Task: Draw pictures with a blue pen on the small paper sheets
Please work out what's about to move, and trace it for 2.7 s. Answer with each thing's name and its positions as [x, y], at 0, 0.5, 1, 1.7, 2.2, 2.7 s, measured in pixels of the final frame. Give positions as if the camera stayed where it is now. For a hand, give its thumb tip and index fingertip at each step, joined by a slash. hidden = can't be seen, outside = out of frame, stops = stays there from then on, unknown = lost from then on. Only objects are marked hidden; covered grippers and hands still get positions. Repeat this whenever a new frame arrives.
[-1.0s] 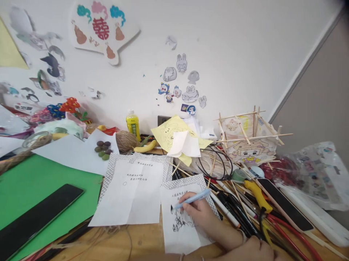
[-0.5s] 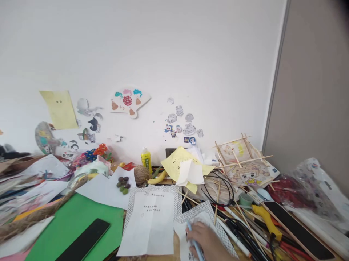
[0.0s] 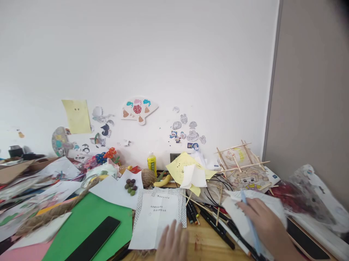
light blue pen: [250, 221] [237, 243] [224, 241] [242, 244] [226, 231] [221, 229]
small paper sheet with patterned border and ink drawing: [254, 217] [280, 252] stops
small white paper sheet with two text lines and a circle: [156, 220] [157, 221] [173, 219] [211, 252] [214, 257] [212, 256]
right hand: [248, 211]/[235, 205] [231, 232]/[223, 229] [222, 242]/[214, 237] [225, 233]/[223, 235] [206, 231]/[208, 231] [205, 231]/[215, 238]

